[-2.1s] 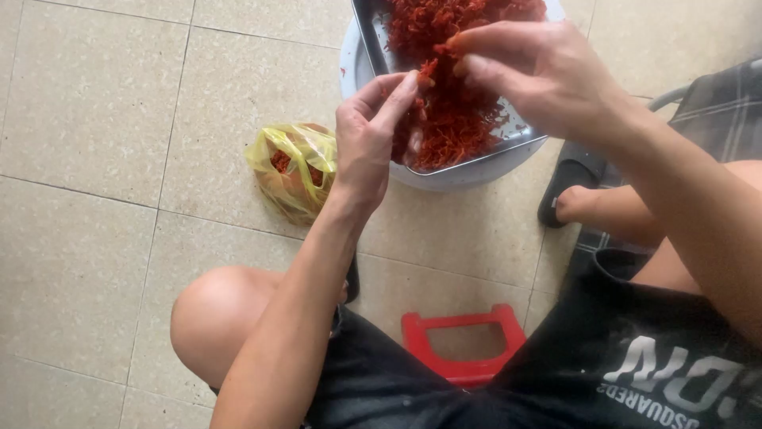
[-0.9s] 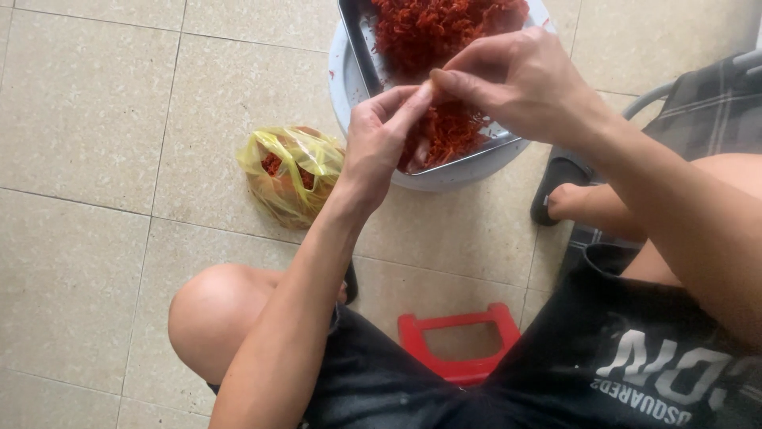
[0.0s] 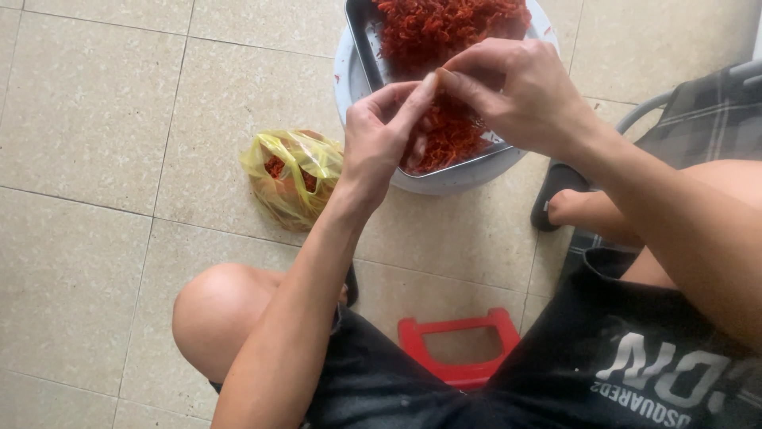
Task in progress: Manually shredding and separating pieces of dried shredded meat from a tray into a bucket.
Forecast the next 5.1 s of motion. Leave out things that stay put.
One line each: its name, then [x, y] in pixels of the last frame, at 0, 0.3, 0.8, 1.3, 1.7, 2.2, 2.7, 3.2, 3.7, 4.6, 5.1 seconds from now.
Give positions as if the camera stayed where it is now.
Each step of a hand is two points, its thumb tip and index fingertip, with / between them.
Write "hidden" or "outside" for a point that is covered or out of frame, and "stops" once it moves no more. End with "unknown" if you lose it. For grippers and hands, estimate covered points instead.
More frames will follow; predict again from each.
small clump of red dried shredded meat: [437, 77] [432, 89] [436, 82] [428, 86] [431, 84] [433, 82] [426, 90] [435, 91] [431, 102] [422, 89] [441, 81]
left hand: [429, 88]/[441, 94] [424, 95]/[433, 88] [434, 100]/[439, 90] [428, 96]/[434, 85] [430, 97]/[439, 90] [427, 96]/[436, 92] [420, 95]/[423, 86] [429, 95]/[434, 107] [424, 86]/[436, 64] [428, 105]/[432, 57] [436, 97]/[439, 86]
right hand: [448, 79]/[441, 73] [458, 61]/[452, 57] [444, 77]/[443, 75] [442, 82]/[438, 80] [448, 77]/[439, 77] [442, 79]/[439, 81] [462, 64]/[464, 72] [474, 84]/[446, 63] [450, 96]/[445, 96] [478, 42]/[480, 49] [460, 78]/[457, 74]

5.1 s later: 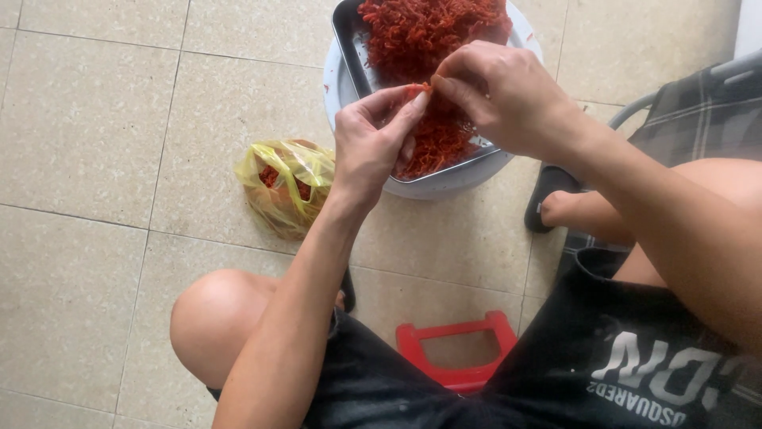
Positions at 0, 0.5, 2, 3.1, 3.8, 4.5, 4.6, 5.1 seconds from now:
small clump of red dried shredded meat: [426, 88] [421, 78] [427, 91] [411, 83] [415, 84] [424, 81] [424, 81] [401, 79]
left hand: [422, 103]/[425, 92] [420, 97]/[420, 77] [420, 105]/[426, 88] [400, 88]/[410, 82] [399, 93]/[414, 80] [423, 98]/[422, 80] [423, 98]/[422, 80] [401, 86]/[406, 77]
right hand: [445, 84]/[442, 80] [442, 80]/[437, 77] [442, 91]/[433, 86] [435, 92]/[425, 79] [430, 90]/[429, 85] [435, 77]/[435, 81] [439, 82]/[438, 81] [454, 66]/[449, 60]

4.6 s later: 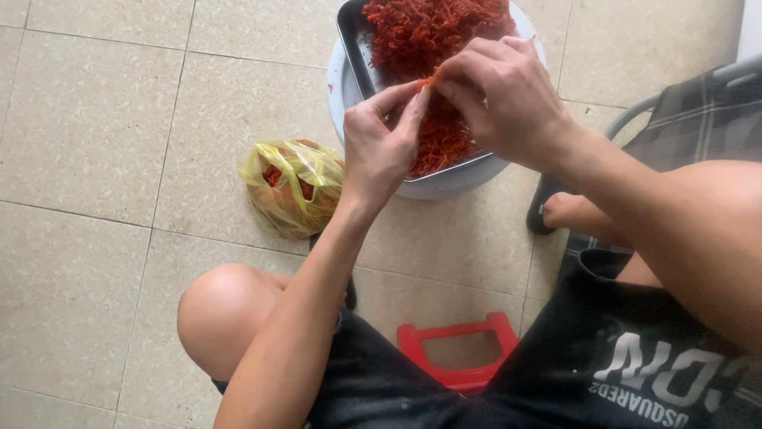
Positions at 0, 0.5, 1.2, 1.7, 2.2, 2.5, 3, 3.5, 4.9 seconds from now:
small clump of red dried shredded meat: [429, 82] [406, 81] [435, 102] [426, 94] [430, 111] [434, 100] [432, 94] [431, 92] [429, 85]
left hand: [427, 99]/[426, 82] [406, 87]/[410, 79] [430, 114]/[429, 97] [410, 90]/[430, 96] [420, 96]/[426, 124] [433, 102]/[433, 98] [429, 97]/[425, 91] [418, 89]/[423, 91] [426, 91]/[423, 86]
right hand: [444, 83]/[442, 83] [459, 68]/[453, 61] [465, 49]/[464, 58] [434, 124]/[425, 103] [449, 109]/[453, 98] [448, 110]/[451, 100] [453, 94]/[446, 88] [462, 70]/[455, 69] [450, 92]/[441, 83]

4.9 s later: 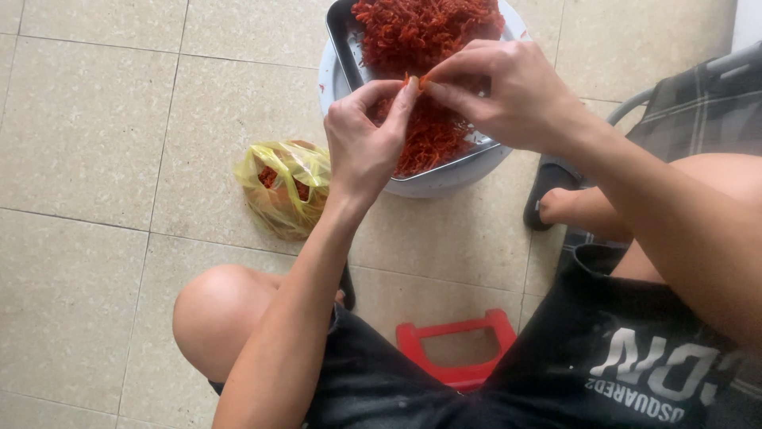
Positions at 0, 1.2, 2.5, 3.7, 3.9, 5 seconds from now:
small clump of red dried shredded meat: [418, 83] [419, 80] [395, 85] [433, 108] [438, 118] [427, 84]
left hand: [414, 89]/[412, 84] [420, 97]/[420, 81] [390, 91]/[391, 81] [421, 115]/[413, 118] [427, 117]/[414, 125] [420, 86]/[431, 104]
right hand: [439, 89]/[431, 81] [436, 87]/[433, 83] [450, 46]/[445, 38] [456, 105]/[455, 100] [454, 117]/[457, 98] [444, 76]/[445, 75]

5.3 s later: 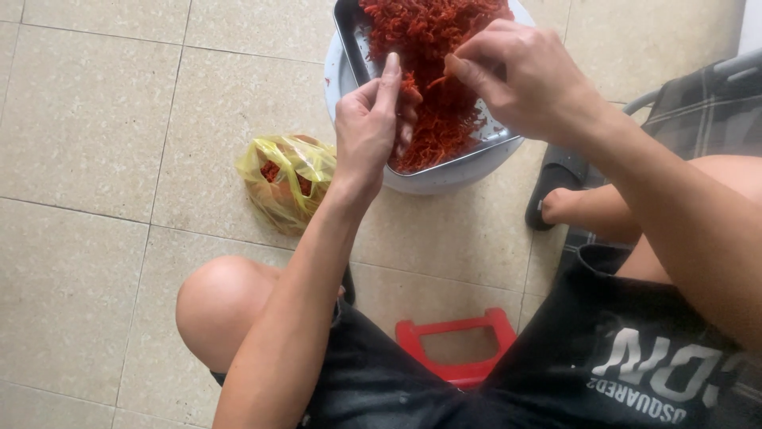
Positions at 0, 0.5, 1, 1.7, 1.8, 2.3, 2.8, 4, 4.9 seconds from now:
small clump of red dried shredded meat: [410, 86] [419, 100] [418, 101] [429, 78] [432, 77] [428, 74] [416, 85] [429, 77] [429, 74]
left hand: [395, 63]/[416, 108] [406, 68]/[423, 116] [409, 71]/[429, 115] [423, 88]/[426, 71] [428, 90]/[431, 74] [421, 87]/[427, 82] [413, 94]/[414, 87] [427, 91]/[431, 84] [428, 89]/[428, 75]
right hand: [458, 67]/[457, 62] [442, 85]/[451, 78] [433, 100]/[431, 79] [450, 78]/[443, 73] [452, 74]/[447, 70] [445, 81]/[436, 74] [457, 63]/[451, 70] [449, 81]/[438, 75] [449, 72]/[447, 71]

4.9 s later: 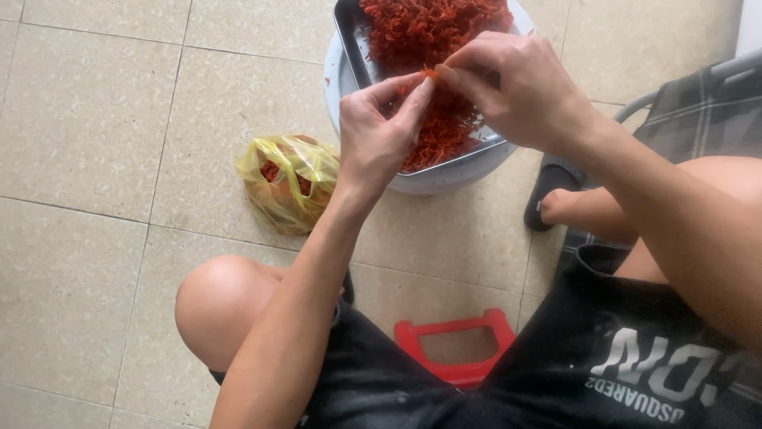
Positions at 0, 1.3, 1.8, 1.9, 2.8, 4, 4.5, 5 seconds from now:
small clump of red dried shredded meat: [430, 75] [434, 89] [411, 119] [415, 116] [434, 75] [444, 87] [441, 84] [443, 74]
left hand: [429, 90]/[429, 76] [424, 95]/[423, 94] [402, 71]/[436, 103] [397, 66]/[445, 93] [428, 85]/[443, 73] [441, 101]/[439, 92] [437, 94]/[442, 85] [439, 93]/[443, 85]
right hand: [450, 73]/[448, 72] [454, 82]/[456, 82] [452, 92]/[440, 87] [440, 96]/[434, 88] [444, 76]/[448, 68] [467, 39]/[469, 51] [452, 72]/[452, 71] [452, 71]/[447, 65]

